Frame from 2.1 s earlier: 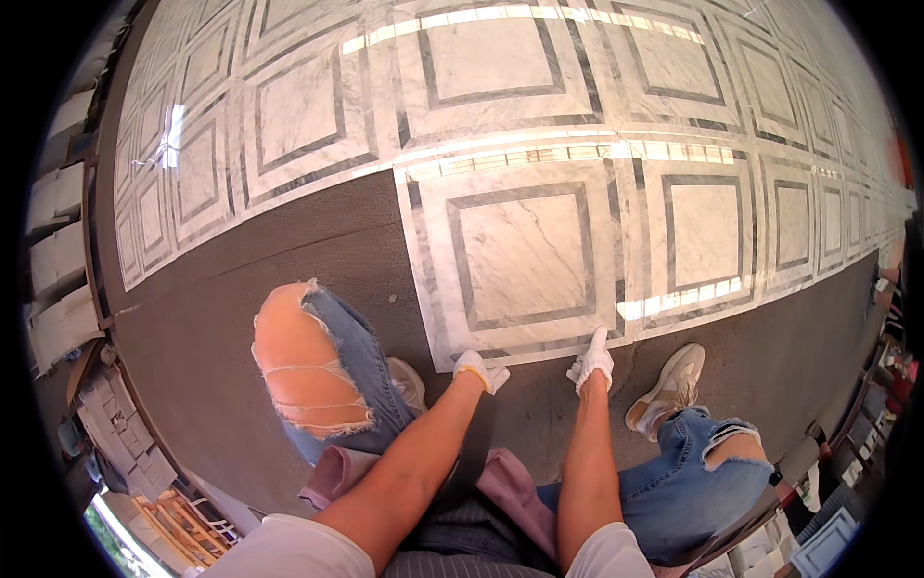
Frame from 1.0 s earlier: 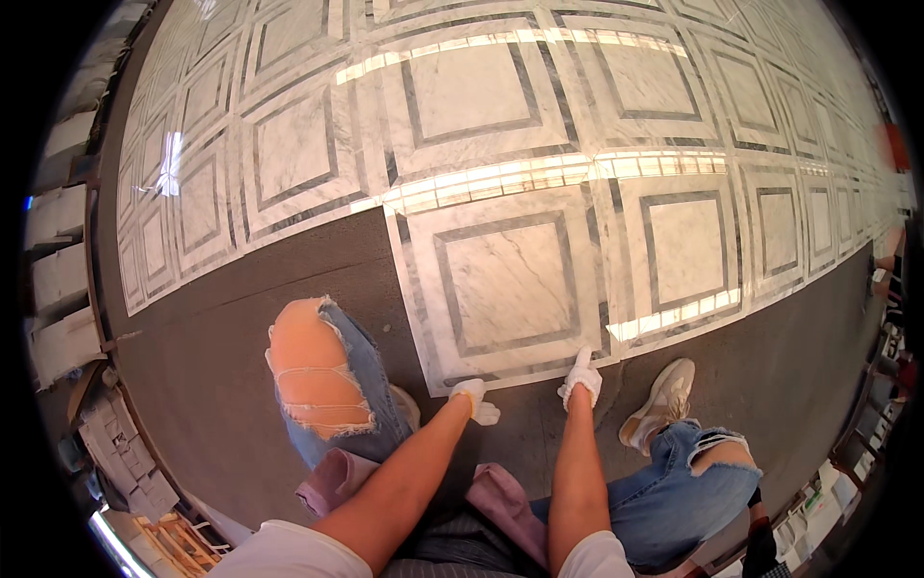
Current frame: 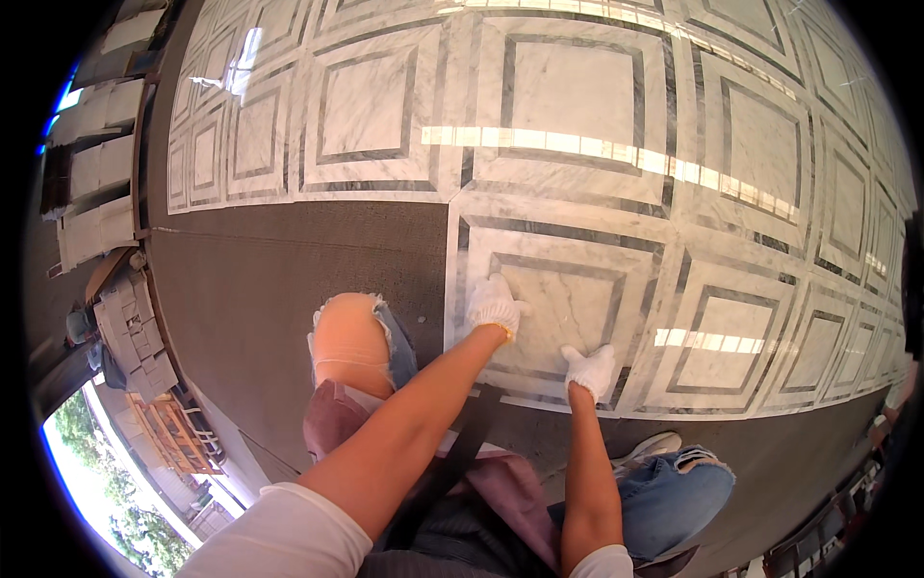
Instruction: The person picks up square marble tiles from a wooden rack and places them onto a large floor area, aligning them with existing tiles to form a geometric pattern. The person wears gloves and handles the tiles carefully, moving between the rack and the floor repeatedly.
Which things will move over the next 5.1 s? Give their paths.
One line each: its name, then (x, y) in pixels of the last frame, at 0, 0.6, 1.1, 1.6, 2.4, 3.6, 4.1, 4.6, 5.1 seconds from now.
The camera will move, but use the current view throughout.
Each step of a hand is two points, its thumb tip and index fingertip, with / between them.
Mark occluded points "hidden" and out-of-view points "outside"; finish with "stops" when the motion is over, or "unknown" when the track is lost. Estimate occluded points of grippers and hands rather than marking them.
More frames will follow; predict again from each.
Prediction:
left hand: (527, 308)/(500, 290) (498, 315)/(480, 297) (516, 563)/(498, 536) outside outside outside (827, 535)/(837, 512) unknown
right hand: (565, 351)/(594, 356) (581, 353)/(597, 351) (643, 537)/(641, 519) unknown

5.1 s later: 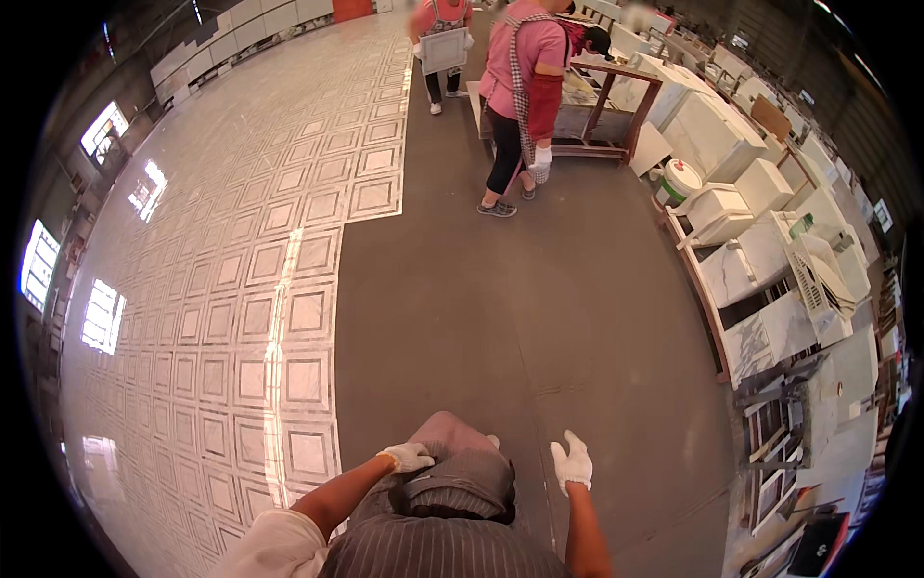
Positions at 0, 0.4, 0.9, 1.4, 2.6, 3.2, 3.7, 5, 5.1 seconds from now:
left hand: (432, 463)/(426, 458) (447, 450)/(442, 441) (440, 461)/(431, 449) (431, 479)/(425, 460) (447, 450)/(435, 442) (431, 405)/(421, 406) (456, 345)/(455, 344) (559, 208)/(558, 211) (557, 192)/(554, 194)
right hand: (555, 448)/(570, 434) (488, 453)/(497, 447) (467, 466)/(489, 462) (459, 480)/(480, 469) (498, 455)/(509, 452) (583, 488)/(580, 492) (575, 314)/(574, 315) (666, 157)/(663, 161) (663, 164)/(661, 168)

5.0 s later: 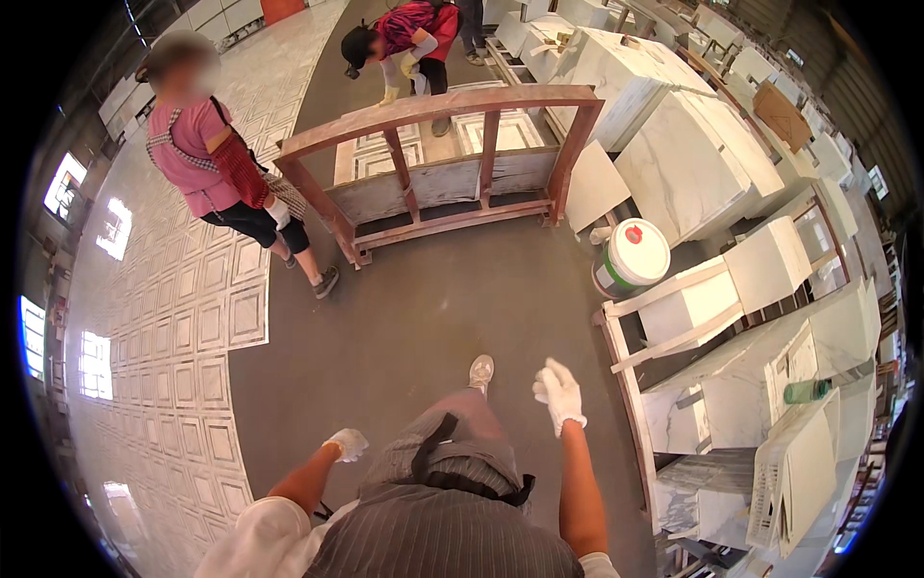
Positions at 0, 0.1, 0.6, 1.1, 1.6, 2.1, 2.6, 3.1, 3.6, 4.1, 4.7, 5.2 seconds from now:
left hand: (362, 450)/(361, 454) (363, 418)/(362, 417) (504, 221)/(499, 228) (556, 142)/(553, 147) (574, 88)/(569, 78) (576, 91)/(568, 86) (574, 89)/(565, 87) (560, 99)/(554, 102) (531, 131)/(526, 137) (505, 154)/(497, 159) (484, 161)/(471, 164) (474, 173)/(459, 178)
right hand: (549, 375)/(550, 366) (546, 375)/(549, 368) (611, 377)/(606, 380) (636, 154)/(638, 155) (589, 87)/(588, 80) (587, 89)/(585, 88) (589, 88)/(586, 90) (589, 92)/(587, 94) (592, 86)/(591, 88) (569, 130)/(567, 137) (545, 147)/(548, 155) (542, 150)/(545, 157)

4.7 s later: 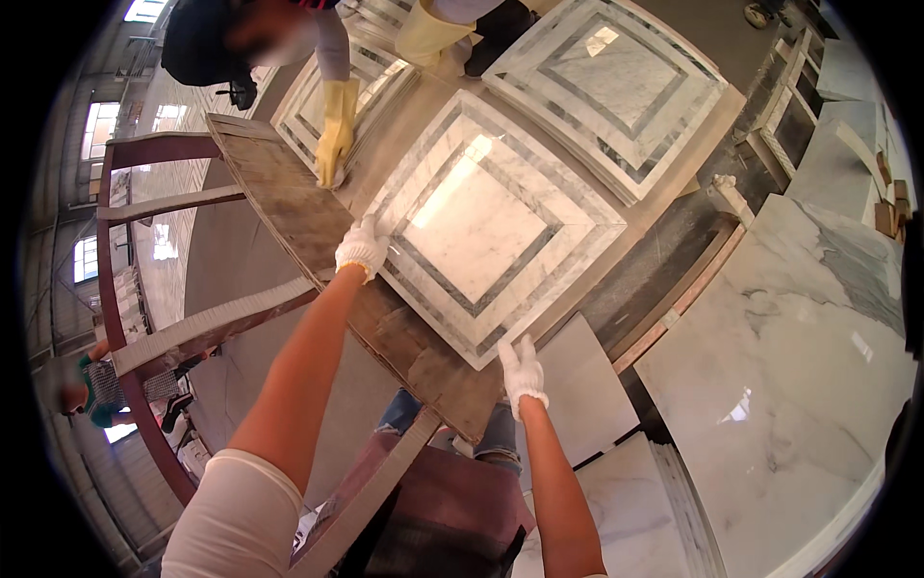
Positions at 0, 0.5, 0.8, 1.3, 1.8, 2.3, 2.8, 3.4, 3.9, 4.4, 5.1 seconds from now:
square marble tile with grey borders: (484, 225) (482, 227) (481, 229) (485, 234) (471, 233) (422, 287) (429, 267) (432, 254) (468, 220) (509, 206) (515, 190)
thin white separator sheet: hidden hidden hidden hidden hidden hidden hidden hidden (442, 242) (564, 403) (432, 536)
left hand: (385, 239)/(371, 218) (373, 232)/(360, 212) (373, 236)/(362, 218) (382, 222)/(365, 226) (361, 205)/(351, 220) (311, 200)/(290, 213) (366, 233)/(379, 179) (427, 258)/(430, 171) (440, 248)/(438, 147) (422, 160)/(427, 111) (432, 114)/(448, 77)
right hand: (502, 344)/(527, 338) (501, 336)/(523, 330) (491, 338)/(532, 339) (528, 325)/(533, 340) (529, 330)/(529, 343) (517, 388)/(515, 390) (617, 352)/(597, 336) (636, 400)/(634, 348) (495, 433)/(541, 400) outside outside

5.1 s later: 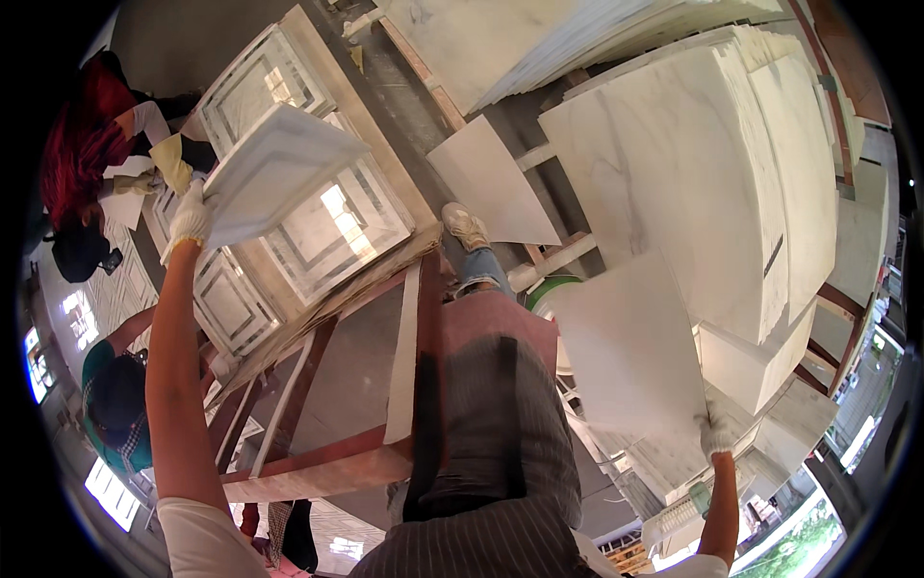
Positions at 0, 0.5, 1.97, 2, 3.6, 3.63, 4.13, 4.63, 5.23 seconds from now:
square marble tile with grey borders: (277, 173) (269, 168) (289, 234) (291, 236) (118, 410) (131, 433) (276, 566) (382, 577) outside
thin white separator sheet: (630, 354) (600, 399) (511, 375) (511, 375) (511, 375) (511, 375) (511, 375) hidden hidden
left hand: (212, 196)/(203, 188) (216, 190)/(203, 190) (248, 290)/(254, 306) (249, 290)/(254, 306) (225, 564)/(226, 538) (232, 570)/(229, 541) outside/(330, 556) outside/(434, 575) outside
right hand: (699, 419)/(698, 403) (649, 415)/(648, 407) (346, 168)/(345, 183) (346, 164)/(345, 181) outside outside outside/(256, 573) outside/(327, 560) outside

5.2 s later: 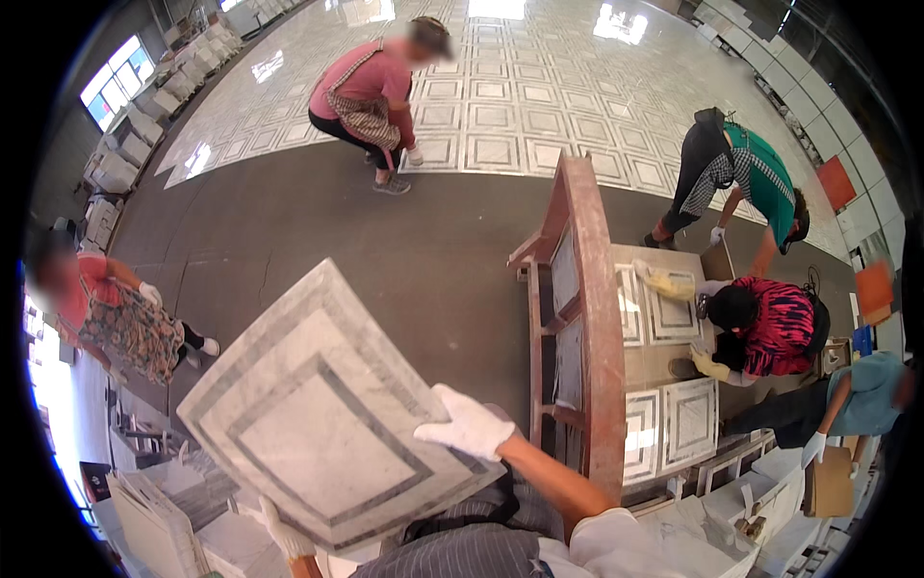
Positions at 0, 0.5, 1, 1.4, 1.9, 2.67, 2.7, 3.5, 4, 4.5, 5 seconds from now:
square marble tile with grey borders: (318, 431) (343, 342) (350, 273) (337, 238) (278, 169) (255, 122) (254, 121) (237, 103) (241, 97) (255, 78) (275, 65)
left hand: (264, 495)/(276, 479) (270, 443)/(277, 436) (261, 374)/(271, 370) (258, 325)/(264, 327) (213, 229)/(221, 238) (210, 168)/(215, 178) (209, 167)/(215, 177) (196, 131)/(199, 139) (200, 123)/(201, 131) (216, 96)/(218, 103) (244, 74)/(241, 79)
right hand: (422, 432)/(431, 404) (431, 315)/(435, 304) (452, 230)/(452, 229) (424, 202)/(429, 202) (352, 139)/(358, 140) (302, 86)/(307, 93) (302, 85)/(307, 92) (277, 81)/(286, 86) (274, 78)/(283, 83) (285, 62)/(292, 68) (298, 58)/(303, 65)

